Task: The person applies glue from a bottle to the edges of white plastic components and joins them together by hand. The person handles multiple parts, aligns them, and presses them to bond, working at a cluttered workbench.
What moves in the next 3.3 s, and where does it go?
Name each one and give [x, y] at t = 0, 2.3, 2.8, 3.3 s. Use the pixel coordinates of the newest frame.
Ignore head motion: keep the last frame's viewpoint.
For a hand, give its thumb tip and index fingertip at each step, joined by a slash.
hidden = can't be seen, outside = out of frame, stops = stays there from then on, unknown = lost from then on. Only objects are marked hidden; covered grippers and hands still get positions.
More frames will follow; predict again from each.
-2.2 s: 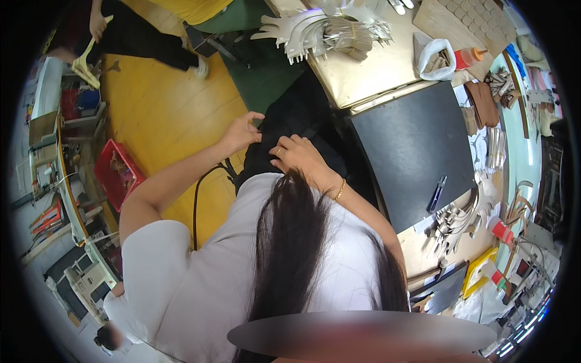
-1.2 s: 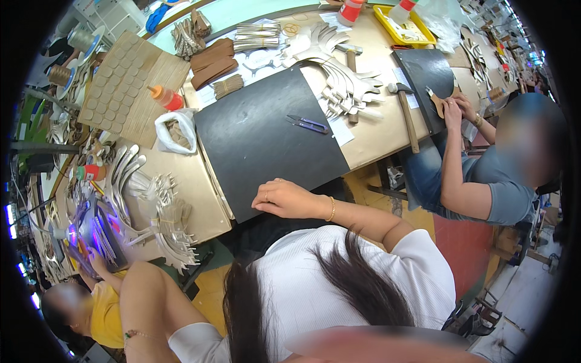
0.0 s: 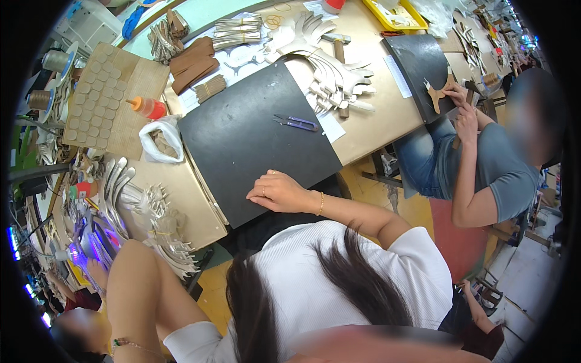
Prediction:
right hand: [255, 201]/[255, 199] [256, 198]/[255, 197] [327, 130]/[323, 116] [437, 80]/[439, 76]

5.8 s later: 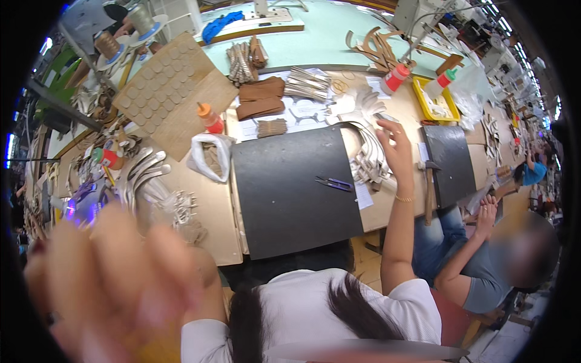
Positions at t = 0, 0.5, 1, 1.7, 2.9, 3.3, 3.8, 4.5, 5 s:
stack of white cut pieces: [368, 136] [368, 135] [368, 131] [398, 121] [313, 192] [275, 190] [310, 190] [293, 184] [274, 201]
right hand: [379, 134]/[381, 125] [356, 138]/[371, 123] [364, 134]/[374, 121] [399, 133]/[411, 107] [324, 257]/[300, 239] [379, 144]/[358, 138] [344, 186]/[329, 165] [340, 190]/[335, 193] [342, 102]/[346, 103]

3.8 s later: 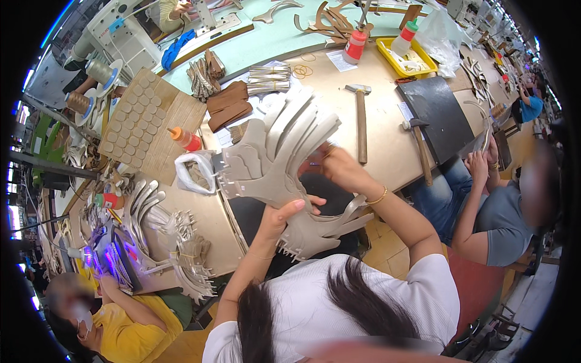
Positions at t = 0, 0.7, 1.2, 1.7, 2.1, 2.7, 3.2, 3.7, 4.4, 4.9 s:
stack of white cut pieces: [281, 181] [264, 177] [257, 196] [247, 211] [247, 220] [273, 202] stops
glue bottle with orange nozzle: [186, 139] [186, 139] [186, 139] [186, 139] [196, 141] [338, 137] [367, 150] [380, 148] [360, 113] [350, 98]
white branched cut piece: hidden hidden hidden hidden hidden hidden hidden [281, 183] [287, 199] [303, 205]
left hand: [300, 203]/[301, 177] [285, 190]/[290, 177] [272, 200]/[270, 194] [266, 212]/[273, 204] [279, 227]/[294, 226] [300, 228]/[294, 221] [311, 216]/[301, 205] [278, 180]/[279, 179] [277, 198]/[277, 178] [293, 207]/[295, 185]
right hand: [323, 168]/[303, 151] [319, 173]/[316, 177] [305, 86]/[310, 86] [195, 123]/[198, 131] [188, 122]/[186, 137] [338, 157]/[325, 121] [377, 166]/[362, 129] [361, 155]/[370, 129] [399, 84]/[354, 79] [394, 65]/[343, 54]

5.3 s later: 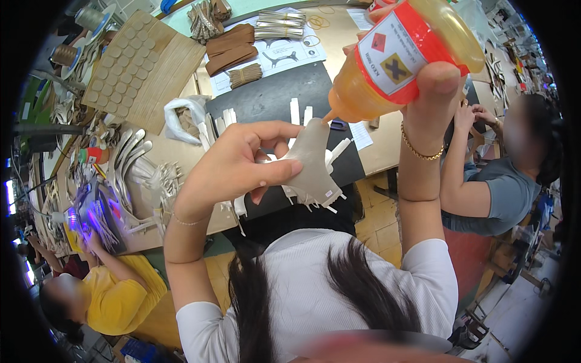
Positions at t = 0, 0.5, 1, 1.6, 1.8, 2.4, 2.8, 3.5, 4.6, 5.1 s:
glue bottle with orange nozzle: [395, 62] [396, 64] [472, 56] [355, 97] [358, 92] [483, 79] [478, 105] [414, 90] [367, 74] [361, 92]
white branched cut piece: [310, 166] [308, 163] [306, 161] [310, 183] [310, 176] [294, 143] [287, 35] [249, 69] stops
white branched cut piece: hidden hidden hidden hidden hidden hidden hidden hidden [246, 168] [278, 157]
left hand: [305, 168]/[304, 143] [297, 161]/[302, 136] [299, 165]/[299, 137] [296, 177]/[304, 147] [294, 175]/[304, 145] [282, 147]/[279, 119] [283, 40]/[279, 33] [270, 162]/[255, 147] [232, 167]/[232, 147] [271, 169]/[268, 131]
right hand: [434, 73]/outside [456, 72]/[398, 1] [504, 41]/outside [388, 152]/[332, 23] [400, 155]/[334, 23] [514, 82]/[468, 40] [502, 103]/[470, 74] [451, 77]/[407, 63] [429, 76]/[372, 40] [429, 156]/[347, 37]

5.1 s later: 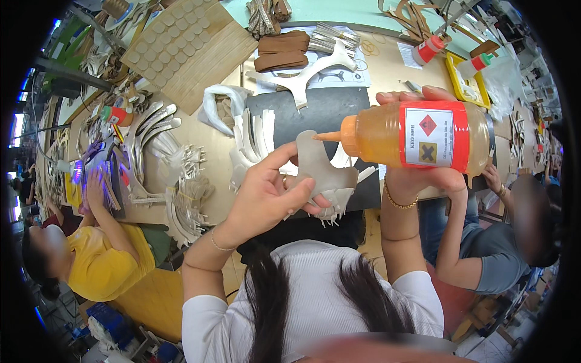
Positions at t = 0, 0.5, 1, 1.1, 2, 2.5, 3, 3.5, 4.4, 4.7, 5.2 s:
glue bottle with orange nozzle: [418, 136] [406, 137] [434, 141] [427, 132] [436, 134] [417, 146] [486, 153] [491, 172] [449, 150] [442, 145] [420, 141]
white branched cut piece: [320, 171] [325, 174] [326, 180] [327, 182] [326, 179] [328, 180] [366, 143] [354, 78] [338, 69] stops
white branched cut piece: hidden hidden hidden hidden hidden hidden hidden hidden [264, 176] [262, 179] [312, 183]
left hand: [312, 181]/[314, 143] [316, 185]/[320, 147] [317, 187]/[323, 149] [317, 188]/[323, 150] [318, 186]/[325, 145] [319, 187]/[327, 147] [357, 144]/[363, 120] [330, 73]/[327, 63] [256, 192]/[234, 179] [255, 194]/[236, 186] [295, 190]/[303, 170]
right hand: [459, 203]/[411, 81] [450, 209]/[404, 78] [489, 187]/[435, 86] [479, 184]/[430, 85] [496, 163]/[431, 82] [463, 200]/[400, 95] [521, 188]/[496, 110] [518, 199]/[501, 139] [492, 164]/[451, 114] [486, 159]/[442, 110] [478, 175]/[421, 93]

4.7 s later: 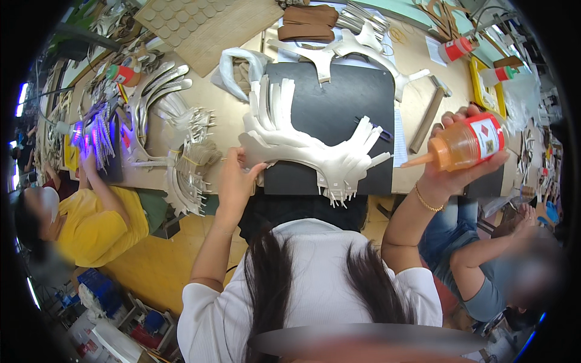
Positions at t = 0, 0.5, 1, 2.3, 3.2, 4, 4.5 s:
glue bottle with orange nozzle: [466, 143] [451, 134] [444, 132] [461, 138] [509, 188] [498, 178] [458, 134]
white branched cut piece: [272, 150] [331, 160] [346, 160] [351, 151] [402, 116] [381, 64] [381, 64]
left hand: [264, 165]/[244, 155] [315, 164]/[323, 144] [332, 170]/[338, 135] [344, 156]/[348, 124] [390, 109]/[393, 95] [327, 58]/[317, 45] [267, 158]/[244, 143]
right hand: [505, 167]/[470, 109] [502, 179]/[455, 88] [485, 187]/[450, 84] [505, 184]/[459, 94] [524, 222]/[526, 161] [518, 208]/[511, 147] [500, 161]/[461, 97]

